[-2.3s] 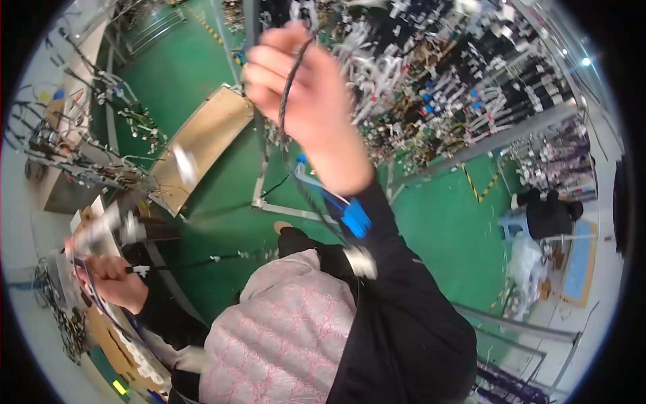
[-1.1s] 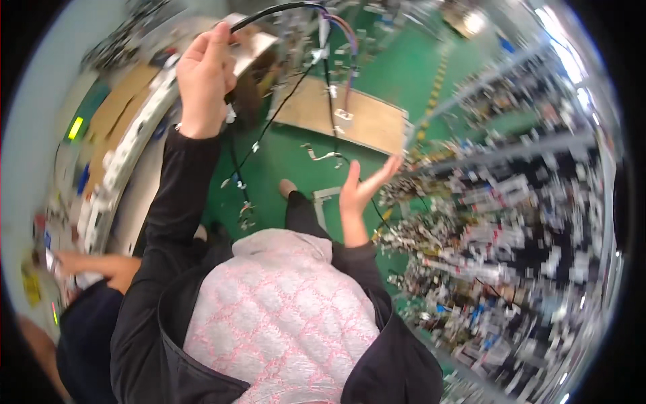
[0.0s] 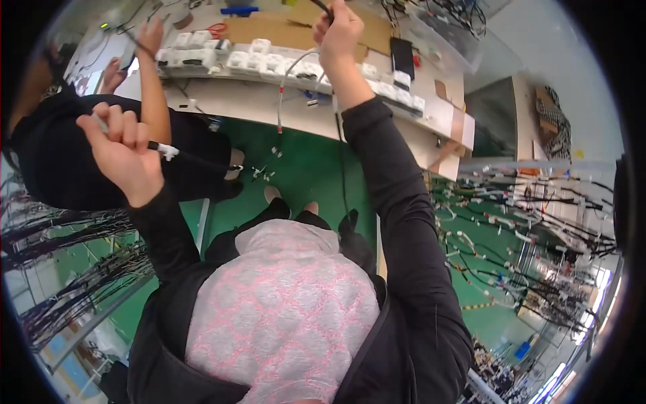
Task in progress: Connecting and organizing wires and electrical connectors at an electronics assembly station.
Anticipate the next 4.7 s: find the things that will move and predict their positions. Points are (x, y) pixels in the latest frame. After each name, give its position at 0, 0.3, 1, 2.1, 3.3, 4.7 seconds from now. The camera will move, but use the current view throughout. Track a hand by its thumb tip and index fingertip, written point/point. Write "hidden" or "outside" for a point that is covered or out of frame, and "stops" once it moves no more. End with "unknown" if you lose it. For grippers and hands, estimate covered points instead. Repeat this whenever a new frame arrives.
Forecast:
black branched wire harness with connectors: (323, 8) (102, 61) (75, 96) (230, 59) (353, 5) (242, 31)
left hand: (80, 112)/(106, 105) (90, 112)/(125, 114) (93, 168)/(122, 160) (151, 73)/(168, 77) (282, 57)/(286, 56) (268, 132)/(270, 135)
right hand: (347, 8)/(331, 23) outside (167, 11)/(170, 23) (259, 42)/(260, 36) (330, 15)/(320, 23) (221, 49)/(223, 57)

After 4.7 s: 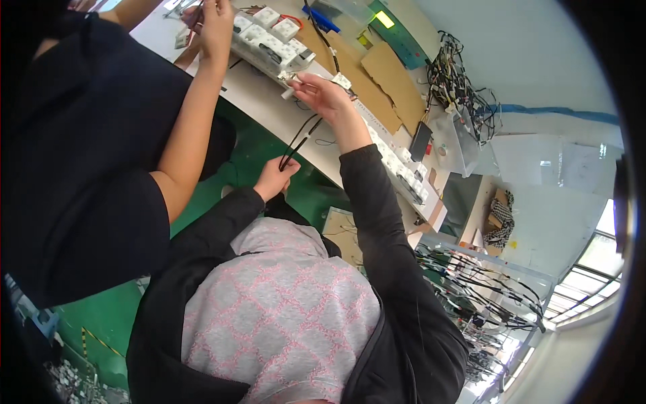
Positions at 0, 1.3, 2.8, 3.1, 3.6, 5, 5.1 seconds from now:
black branched wire harness with connectors: (333, 63) (347, 81) (408, 133) (413, 133) (413, 137) (416, 146) (415, 144)
left hand: (296, 168)/(295, 170) (335, 177)/(335, 196) (404, 156)/(397, 160) (428, 122)/(423, 129) (443, 124)/(438, 132) (373, 150)/(367, 147) (367, 152)/(360, 150)
right hand: (308, 69)/(301, 75) (310, 103)/(322, 94) (462, 135)/(446, 122) (377, 183)/(374, 172) (377, 162)/(372, 156) (381, 173)/(386, 170) (381, 173)/(387, 170)

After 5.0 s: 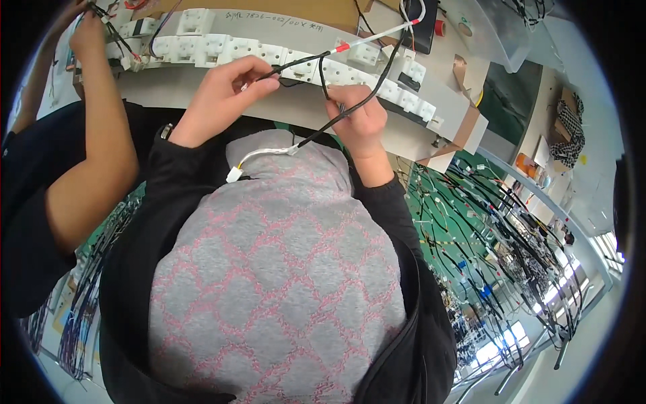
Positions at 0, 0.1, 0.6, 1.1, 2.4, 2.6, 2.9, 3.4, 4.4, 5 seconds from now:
black branched wire harness with connectors: (378, 35) (375, 33) (377, 16) outside outside outside outside outside outside outside
left hand: (278, 80)/(274, 76) (269, 86)/(266, 83) (282, 118)/(296, 106) (325, 77)/(315, 76) (212, 15)/(226, 5) (177, 73)/(185, 61) (156, 114)/(164, 93) (198, 103)/(186, 87) (180, 64)/(165, 52) (193, 43)/(188, 35)
right hand: (332, 95)/(332, 92) (331, 95)/(333, 92) (336, 84)/(354, 68) (398, 16)/(404, 8) (433, 65)/(427, 57) (409, 41)/(411, 34) (231, 126)/(222, 88) (231, 96)/(212, 82) (198, 62)/(193, 51) (200, 62)/(198, 38)

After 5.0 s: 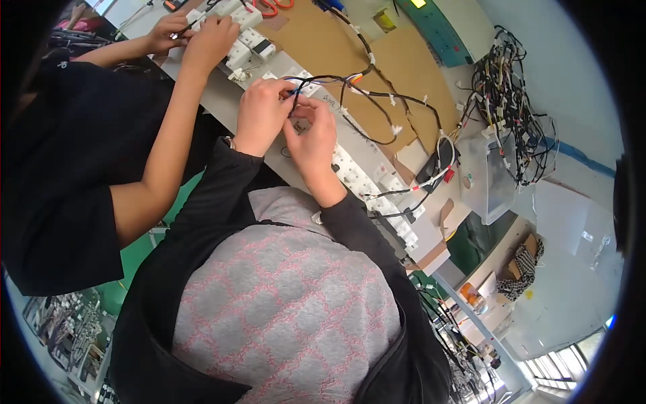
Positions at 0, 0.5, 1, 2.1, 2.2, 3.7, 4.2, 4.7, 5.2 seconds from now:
black branched wire harness with connectors: (365, 92) (367, 92) (364, 93) (367, 92) (367, 92) (362, 98) (371, 94) (361, 101) (361, 105)
left hand: (292, 98)/(292, 88) (295, 94)/(282, 81) (285, 91)/(285, 81) (284, 98)/(287, 84) (284, 99)/(286, 86) (293, 168)/(300, 162) (296, 149)/(307, 145) (301, 142)/(302, 137) (292, 139)/(285, 128)
right hand: (287, 119)/(303, 102) (281, 116)/(291, 103) (278, 111)/(282, 96) (291, 96)/(301, 85) (292, 97)/(304, 88) (301, 96)/(310, 94) (301, 85)/(320, 80) (315, 147)/(320, 139) (308, 142)/(311, 136)

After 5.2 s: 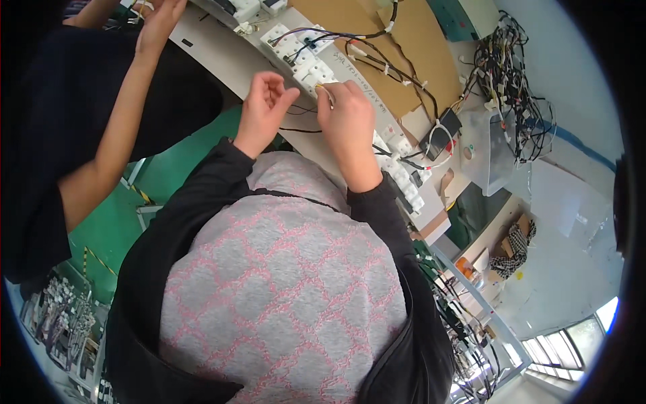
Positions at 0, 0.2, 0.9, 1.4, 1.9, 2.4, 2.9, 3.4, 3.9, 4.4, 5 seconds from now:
black branched wire harness with connectors: (373, 59) (370, 57) (377, 71) (376, 54) (387, 63) (394, 64) (400, 60) (379, 59) (377, 55) stops
left hand: (299, 92)/(291, 82) (302, 131)/(299, 123) (254, 108)/(244, 129) (312, 101)/(312, 112) (276, 52)/(272, 66) (270, 73)/(271, 88) (294, 104)/(296, 84) (289, 111)/(284, 72) (310, 128)/(314, 110) (311, 148)/(313, 149) (312, 150)/(317, 149)
right hand: (318, 94)/(321, 89) (318, 87)/(324, 88) (315, 82)/(334, 70) (406, 157)/(400, 163) (440, 173)/(433, 169) (470, 148)/(460, 146) (414, 154)/(414, 140) (337, 188)/(352, 181) (330, 127)/(334, 120) (325, 120)/(325, 110) (319, 110)/(318, 106)

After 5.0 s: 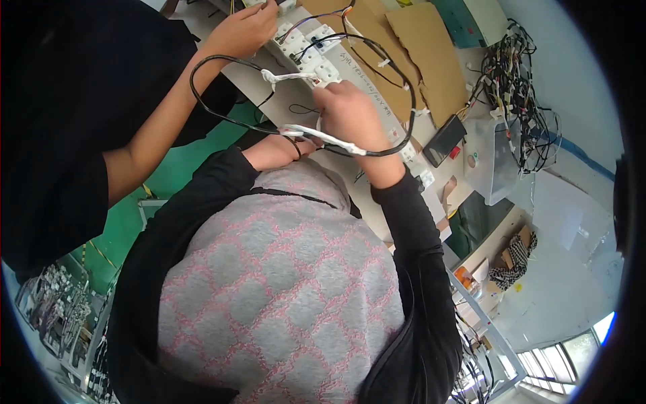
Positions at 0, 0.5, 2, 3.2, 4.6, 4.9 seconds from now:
black branched wire harness with connectors: (382, 56) (382, 57) (355, 67) (373, 47) (392, 60) (390, 67)
left hand: (315, 151)/(320, 150) (324, 157)/(325, 153) (340, 142)/(336, 135) (366, 156)/(358, 177) (403, 196)/(410, 188) (399, 191)/(402, 184)
right hand: (324, 110)/(323, 107) (333, 105)/(336, 96) (345, 140)/(354, 141) (344, 181)/(334, 180) (408, 195)/(426, 179) (407, 190)/(422, 173)

